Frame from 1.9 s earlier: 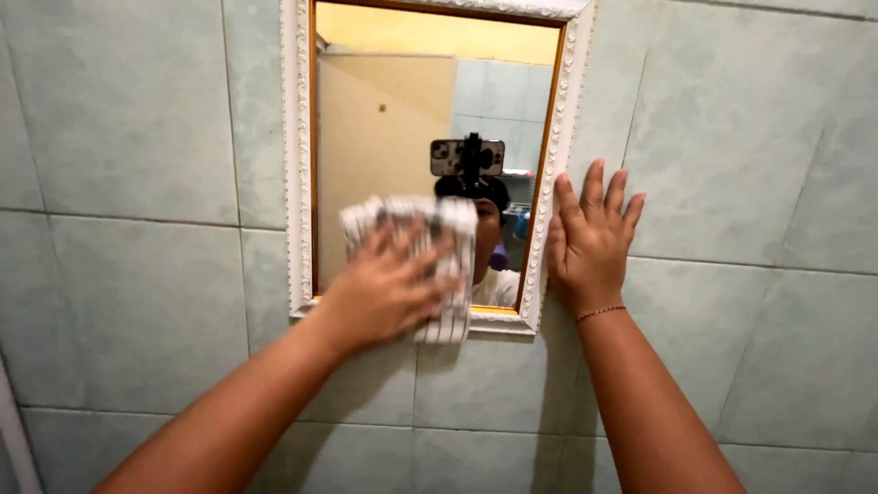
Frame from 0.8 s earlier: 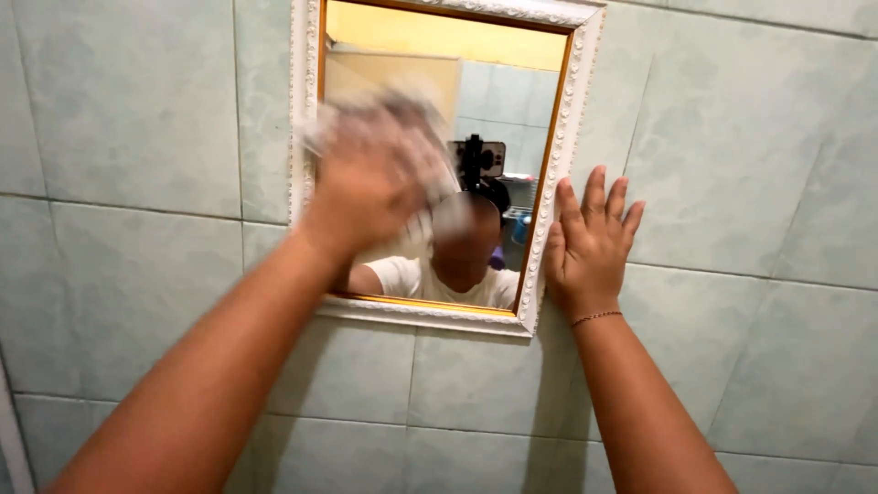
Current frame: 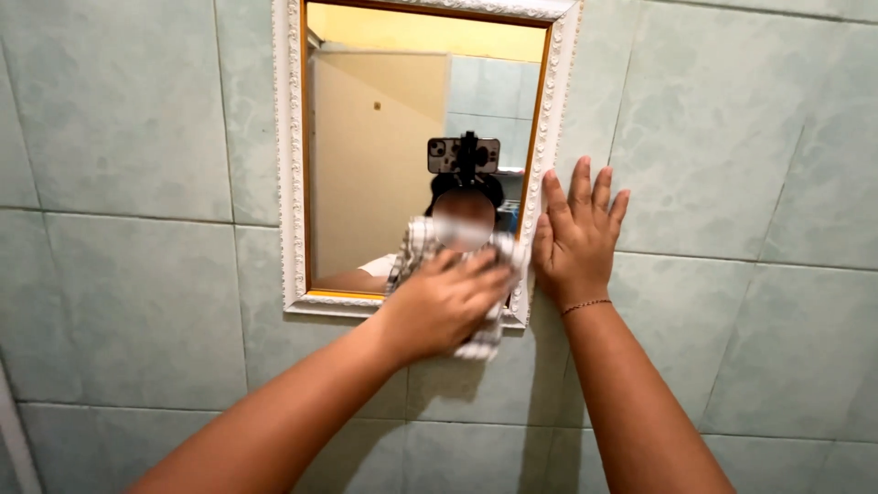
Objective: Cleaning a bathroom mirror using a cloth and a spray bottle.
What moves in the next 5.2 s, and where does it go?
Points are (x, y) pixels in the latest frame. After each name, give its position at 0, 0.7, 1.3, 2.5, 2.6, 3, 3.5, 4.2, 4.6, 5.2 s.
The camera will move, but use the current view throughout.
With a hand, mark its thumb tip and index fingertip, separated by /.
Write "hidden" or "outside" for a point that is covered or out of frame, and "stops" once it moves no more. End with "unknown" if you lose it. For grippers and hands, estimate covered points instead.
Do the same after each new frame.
white checkered cloth: (460, 281) (455, 302) (435, 74) (333, 60) (360, 52) (467, 81) (480, 79) (509, 94) (365, 68) (409, 123)
left hand: (490, 318)/(504, 280) (482, 352)/(498, 309) (499, 57)/outside (392, 41)/(368, 43) (413, 28)/(393, 10) (521, 85)/(518, 30) (528, 85)/(514, 47) (543, 101)/(533, 61) (441, 72)/(396, 12) (476, 132)/(448, 69)
right hand: (544, 215)/(548, 172) (542, 216)/(548, 171) (543, 214)/(549, 171) (553, 204)/(562, 159) (552, 203)/(560, 158) (550, 203)/(557, 160) (550, 205)/(557, 160) (554, 213)/(566, 157) stops

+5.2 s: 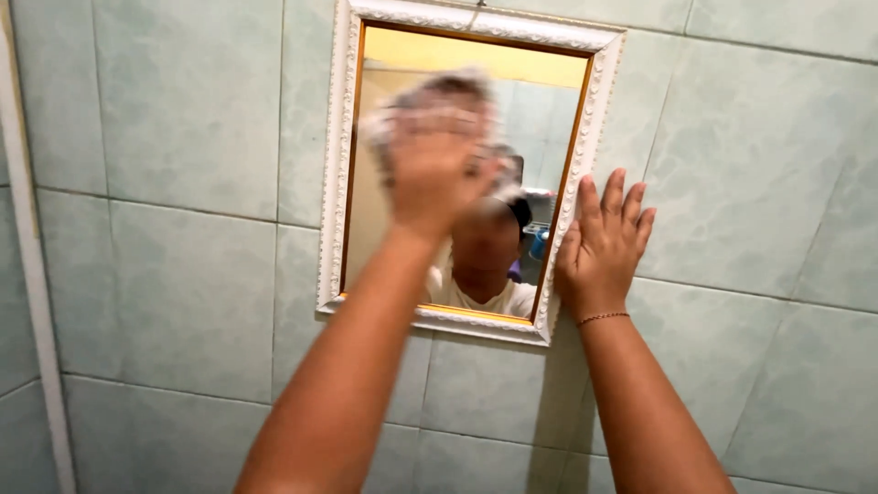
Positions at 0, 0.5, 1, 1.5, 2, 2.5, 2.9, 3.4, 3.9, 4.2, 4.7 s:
white checkered cloth: (439, 144) (510, 196) (473, 183) (383, 166) (443, 198) (494, 208) (381, 184) (420, 204) (461, 225) (386, 182) (392, 196)
left hand: (501, 155)/(478, 97) (555, 224)/(560, 171) (524, 193)/(509, 138) (438, 177)/(416, 128) (491, 219)/(489, 166) (543, 229)/(546, 179) (433, 193)/(414, 144) (473, 215)/(455, 162) (510, 247)/(510, 196) (446, 192)/(423, 144) (452, 216)/(437, 162)
right hand: (574, 227)/(584, 179) (575, 223)/(594, 179) (572, 226)/(589, 182) (572, 227)/(590, 182) (566, 227)/(584, 184) (566, 227)/(582, 185) (569, 229)/(588, 185) (568, 229)/(583, 187) (565, 230)/(595, 187) (562, 232)/(594, 187) (556, 233)/(597, 188)

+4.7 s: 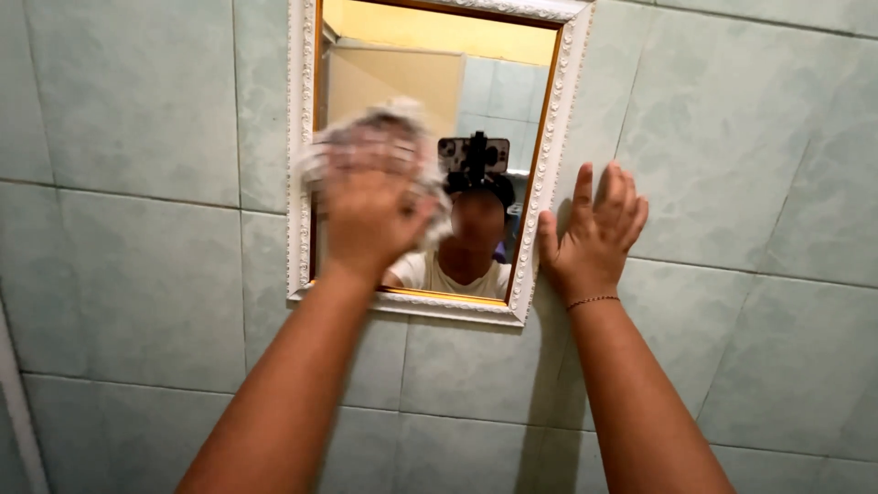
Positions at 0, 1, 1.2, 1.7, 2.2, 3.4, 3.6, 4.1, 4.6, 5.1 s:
white checkered cloth: (375, 176) (443, 167) (486, 190) (418, 167) (356, 178) (479, 257) (388, 245) (481, 263) (440, 251) (365, 239)
left hand: (438, 196)/(421, 138) (494, 174)/(473, 117) (532, 207)/(535, 153) (473, 171)/(448, 117) (420, 199)/(401, 145) (525, 279)/(524, 230) (443, 268)/(428, 214) (532, 300)/(529, 244) (491, 288)/(479, 228) (421, 253)/(388, 200)

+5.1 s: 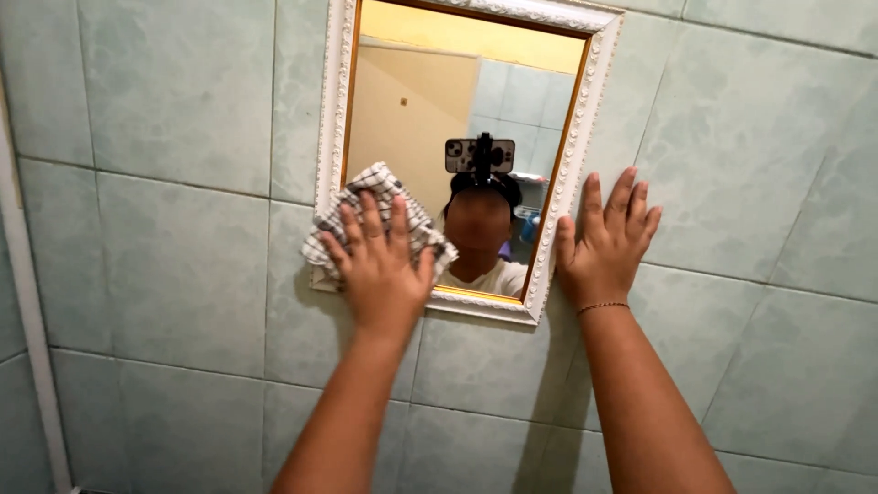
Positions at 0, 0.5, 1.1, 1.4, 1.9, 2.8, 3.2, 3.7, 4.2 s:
white checkered cloth: (377, 233) (381, 222) (390, 214) (459, 221) (399, 185) (502, 251) (440, 192) (352, 242) (364, 48)
left hand: (432, 249)/(402, 195) (417, 215)/(403, 186) (423, 220)/(417, 170) (499, 231)/(493, 184) (448, 196)/(433, 142) (537, 271)/(557, 227) (485, 201)/(472, 144) (391, 259)/(383, 210) (405, 55)/outside

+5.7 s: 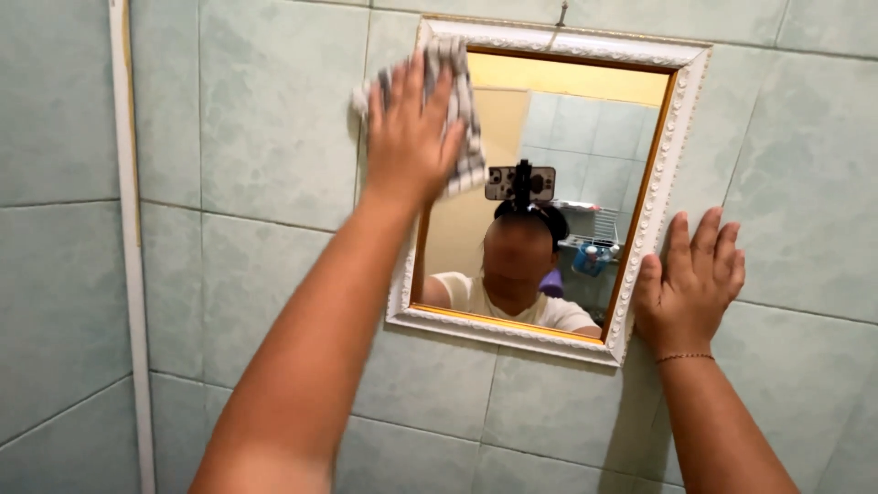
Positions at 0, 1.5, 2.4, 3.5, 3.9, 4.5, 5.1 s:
white checkered cloth: (421, 119) (410, 274) (403, 263) (416, 213) (426, 133) (430, 102) (413, 253)
left hand: (460, 122)/(444, 67) (438, 283)/(440, 244) (434, 273)/(433, 233) (445, 215)/(445, 169) (456, 137)/(453, 87) (464, 105)/(461, 53) (441, 260)/(438, 218)

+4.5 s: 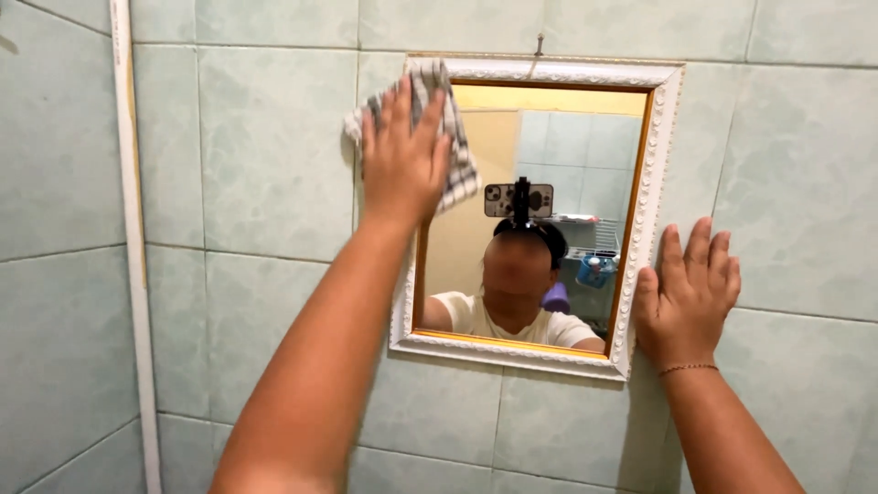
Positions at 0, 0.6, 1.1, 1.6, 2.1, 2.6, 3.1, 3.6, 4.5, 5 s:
white checkered cloth: (414, 137) (406, 282) (409, 183) (404, 253) (494, 106) (424, 105) (603, 115) (464, 104) (574, 115) (413, 108)
left hand: (446, 138)/(440, 90) (434, 288)/(428, 247) (442, 183)/(433, 138) (433, 250)/(427, 205) (537, 88)/(536, 57) (447, 85)/(446, 52) (637, 96)/(669, 61) (483, 73)/(500, 59) (617, 92)/(632, 66) (429, 78)/(430, 52)

